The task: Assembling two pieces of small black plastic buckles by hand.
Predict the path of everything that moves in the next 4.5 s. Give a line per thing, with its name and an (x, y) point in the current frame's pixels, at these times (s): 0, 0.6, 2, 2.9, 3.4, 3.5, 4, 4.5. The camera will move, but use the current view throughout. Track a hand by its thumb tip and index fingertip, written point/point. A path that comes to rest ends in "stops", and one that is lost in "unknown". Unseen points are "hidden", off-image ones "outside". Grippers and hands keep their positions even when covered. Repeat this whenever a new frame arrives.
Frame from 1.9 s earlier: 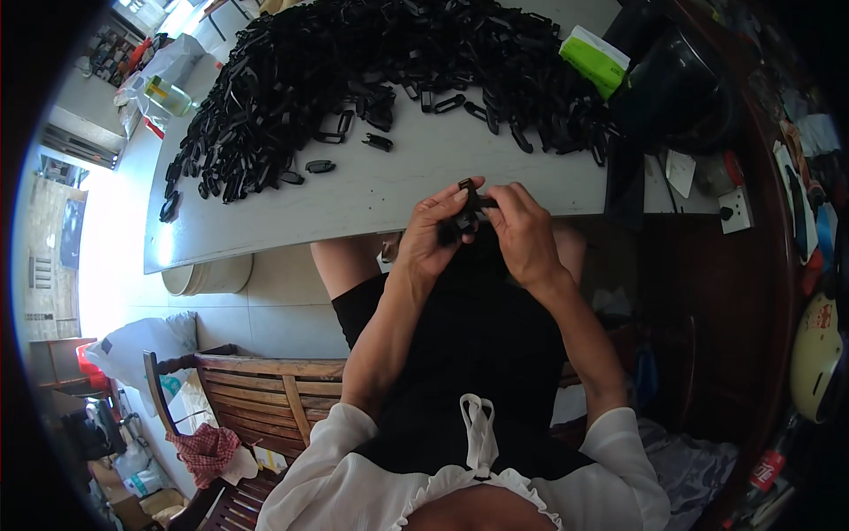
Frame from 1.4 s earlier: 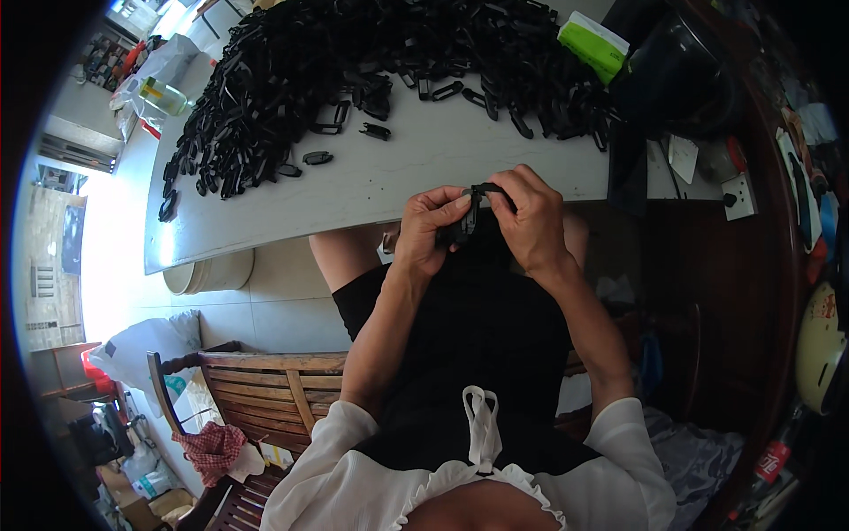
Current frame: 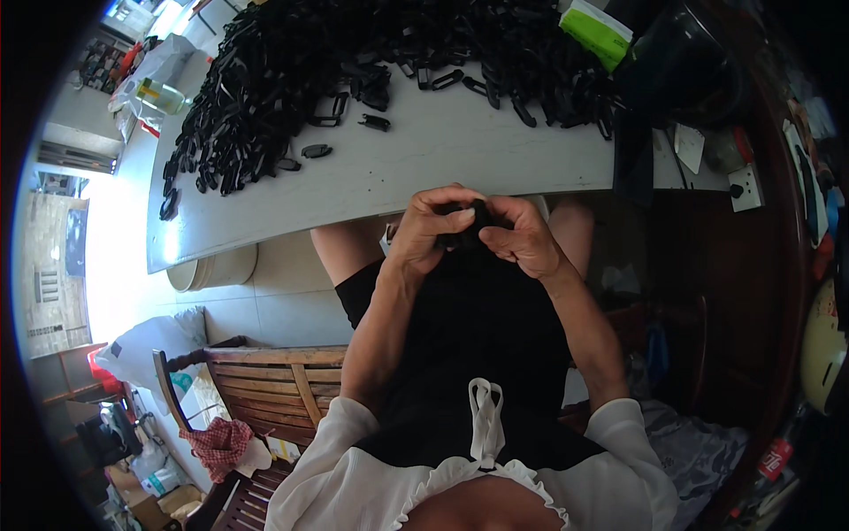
handful of black buckle inserts: (458, 230) (460, 236) (457, 236) (444, 245) (448, 256) (455, 259) (452, 239) (457, 236)
black buckle frame: (523, 113) (523, 113) (523, 113) (523, 113) (522, 107) (519, 115) (506, 175) (487, 196)
left hand: (471, 207)/(477, 195) (461, 194)/(469, 208) (467, 204)/(475, 217) (451, 203)/(473, 211) (461, 232)/(474, 230) (462, 227)/(475, 231) (451, 199)/(475, 201) (453, 199)/(472, 200)
right hand: (479, 228)/(478, 226) (485, 232)/(489, 223) (493, 205)/(495, 203) (509, 224)/(510, 225) (522, 119)/(537, 115) (522, 124)/(535, 121) (515, 166)/(492, 174) (477, 201)/(471, 185)

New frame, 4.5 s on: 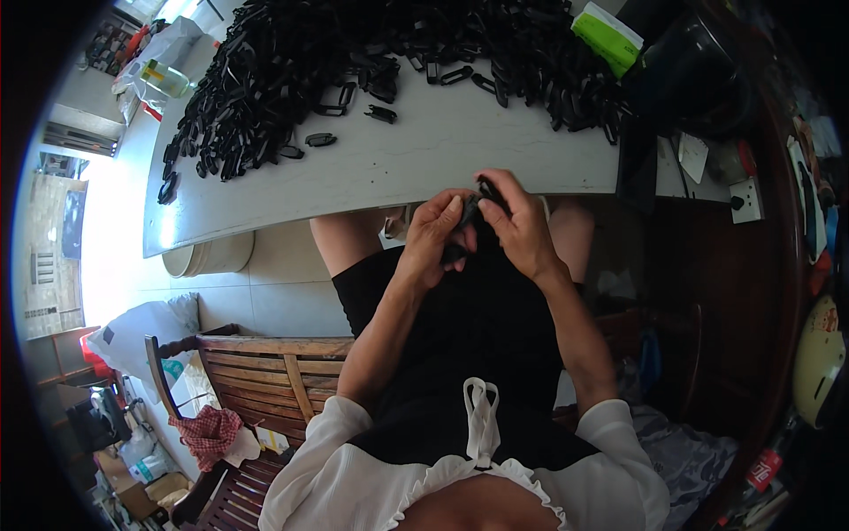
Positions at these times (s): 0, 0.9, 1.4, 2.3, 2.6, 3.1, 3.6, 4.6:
handful of black buckle inserts: (459, 232) (451, 224) (457, 233) (438, 251) (456, 268) (430, 236) (454, 230) hidden
black buckle frame: (492, 194) (479, 199) (470, 218) hidden hidden hidden hidden hidden
black buckle frame: (456, 76) (456, 76) (456, 76) (456, 76) (456, 76) (456, 141) (474, 213) (458, 235)
left hand: (457, 194)/(475, 197) (441, 186)/(469, 203) (459, 202)/(474, 223) (435, 207)/(464, 221) (456, 252)/(475, 247) (429, 221)/(443, 219) (451, 219)/(459, 204) (450, 221)/(459, 244)
right hand: (481, 198)/(476, 182) (478, 203)/(485, 195) (489, 214)/(496, 216) (490, 252)/(498, 237) (483, 97)/(477, 80) (454, 150)/(461, 137) (468, 218)/(476, 207) (483, 251)/(482, 251)

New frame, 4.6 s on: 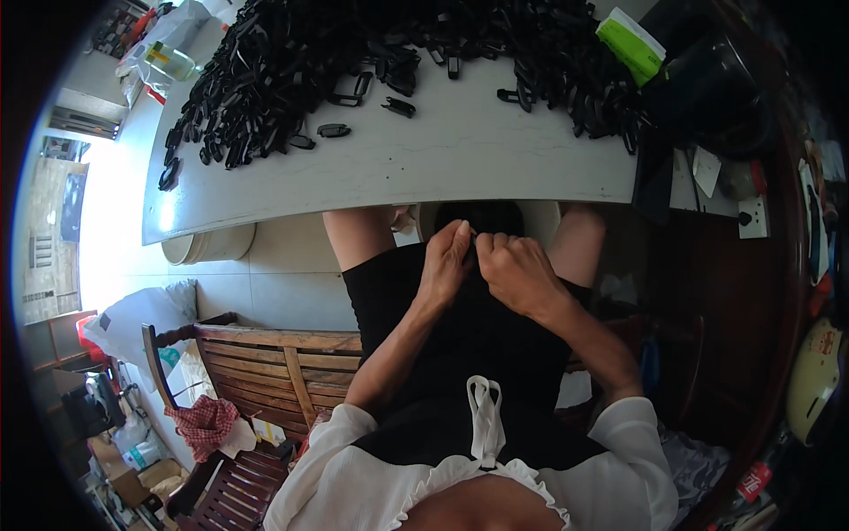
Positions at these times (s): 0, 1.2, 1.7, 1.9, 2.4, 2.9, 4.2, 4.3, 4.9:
black buckle insert: (399, 106) hidden hidden (446, 160) (450, 155) (456, 166) (491, 212) (496, 217) hidden
black buckle frame: hidden hidden (480, 113) (472, 119) (495, 133) (520, 156) (497, 210) (500, 217) hidden
left hand: (465, 222)/(473, 245) (418, 83)/(397, 55) (473, 141)/(464, 91) (444, 153)/(443, 114) (442, 167)/(449, 142) (454, 155)/(459, 150) (475, 187)/(489, 195) (481, 198)/(502, 204) (492, 216)/(475, 240)
right hand: (497, 253)/(497, 254) (502, 187)/(510, 188) (492, 126)/(482, 97) (483, 130)/(474, 107) (492, 149)/(493, 137) (522, 154)/(502, 159) (488, 225)/(482, 185) (488, 240)/(476, 204) (482, 256)/(511, 245)

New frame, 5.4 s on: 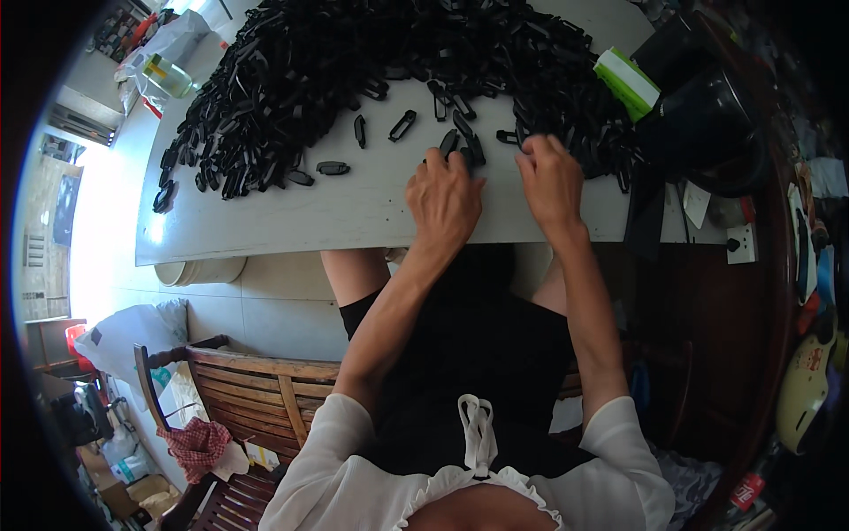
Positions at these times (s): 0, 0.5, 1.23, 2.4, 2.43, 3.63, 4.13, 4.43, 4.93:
black buckle insert: (435, 172) (435, 172) (432, 172) (484, 227) (485, 229) hidden hidden hidden hidden
black buckle insert: (466, 159) (496, 235) hidden hidden hidden hidden hidden hidden hidden
black buckle frame: hidden hidden (562, 163) (498, 217) (499, 219) hidden hidden hidden hidden
left hand: (472, 178)/(454, 174) (482, 241)/(470, 235) (440, 178)/(428, 177) (476, 211)/(494, 216) (477, 212)/(494, 217) (479, 257)/(474, 264) (441, 323)/(441, 316) (457, 335)/(452, 332) (468, 181)/(476, 165)
right hand: (518, 160)/(528, 155) (525, 148)/(534, 139) (556, 159)/(562, 153) (498, 223)/(511, 222) (498, 224)/(511, 225) (484, 293)/(487, 277) (495, 344)/(491, 347) (486, 344)/(486, 345) (525, 157)/(529, 147)

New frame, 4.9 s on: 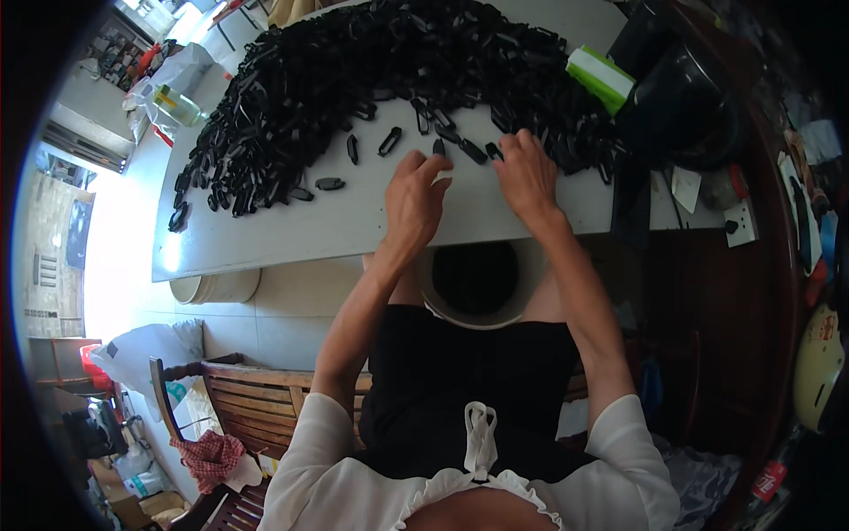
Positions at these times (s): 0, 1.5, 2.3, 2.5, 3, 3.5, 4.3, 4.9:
black buckle insert: (439, 149) (439, 149) (439, 149) (439, 149) (439, 149) (435, 161) (429, 182) (436, 198)
black buckle insert: (472, 151) (484, 263) (478, 269) (484, 274) (495, 280) hidden hidden hidden
black buckle frame: (495, 154) (506, 249) (484, 263) (488, 274) (497, 280) hidden hidden hidden
black buckle frame: hidden (443, 139) (443, 139) (443, 139) (443, 139) (443, 139) (444, 169) (440, 192)
left hand: (449, 187)/(454, 172) (476, 237)/(501, 253) (471, 251)/(481, 273) (474, 256)/(484, 275) (484, 269)/(512, 264) (428, 175)/(441, 164) (419, 166)/(439, 178) (430, 180)/(439, 198)
right hand: (503, 160)/(505, 151) (508, 252)/(518, 249) (492, 271)/(506, 274) (487, 284)/(499, 282) (500, 287)/(490, 289) (480, 160)/(465, 153) (451, 174)/(452, 167) (454, 202)/(456, 201)

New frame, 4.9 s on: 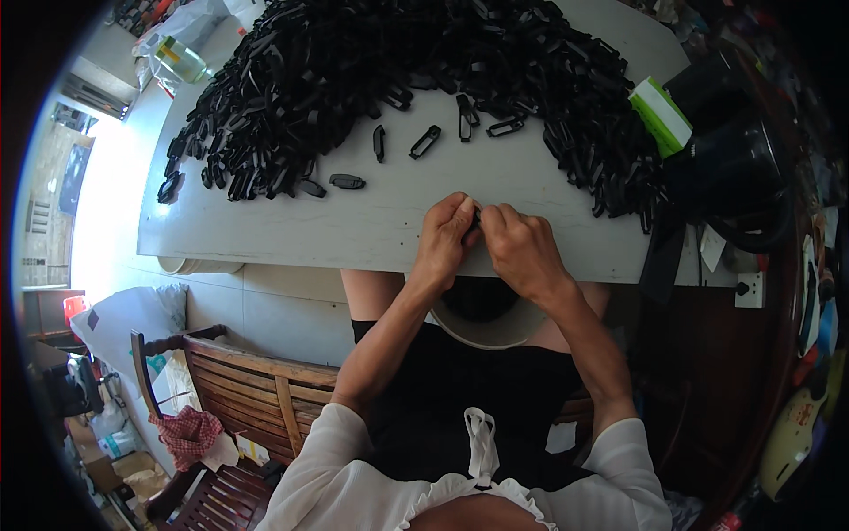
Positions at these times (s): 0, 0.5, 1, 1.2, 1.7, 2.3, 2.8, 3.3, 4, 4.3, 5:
black buckle insert: (346, 181) (346, 181) (395, 192) (414, 208) (441, 205) (465, 208) (467, 211) (493, 228) (497, 274) hidden hidden
black buckle frame: (424, 142) (424, 142) (424, 142) (425, 142) (482, 192) (482, 193) (471, 208) (497, 229) (501, 274) hidden hidden
black buckle insert: (474, 219) (502, 256) hidden hidden hidden hidden hidden hidden hidden hidden hidden
black buckle frame: (479, 214) (507, 256) hidden hidden hidden hidden hidden hidden hidden hidden hidden
left hand: (469, 197)/(475, 219) (465, 215)/(484, 192) (391, 205)/(396, 185) (430, 214)/(424, 197) (438, 183)/(457, 185) (456, 188)/(474, 194) (458, 195)/(472, 201) (479, 210)/(503, 214) (479, 235)/(484, 213) (440, 128)/(446, 101) (461, 146)/(471, 117)
right hand: (490, 225)/(494, 226) (497, 273)/(508, 274) (485, 250)/(492, 250) (455, 139)/(449, 135) (483, 186)/(471, 193) (480, 196)/(492, 194) (479, 216)/(490, 217) (496, 240)/(485, 214) (494, 289)/(507, 273) (515, 206)/(523, 191) (485, 171)/(483, 136)

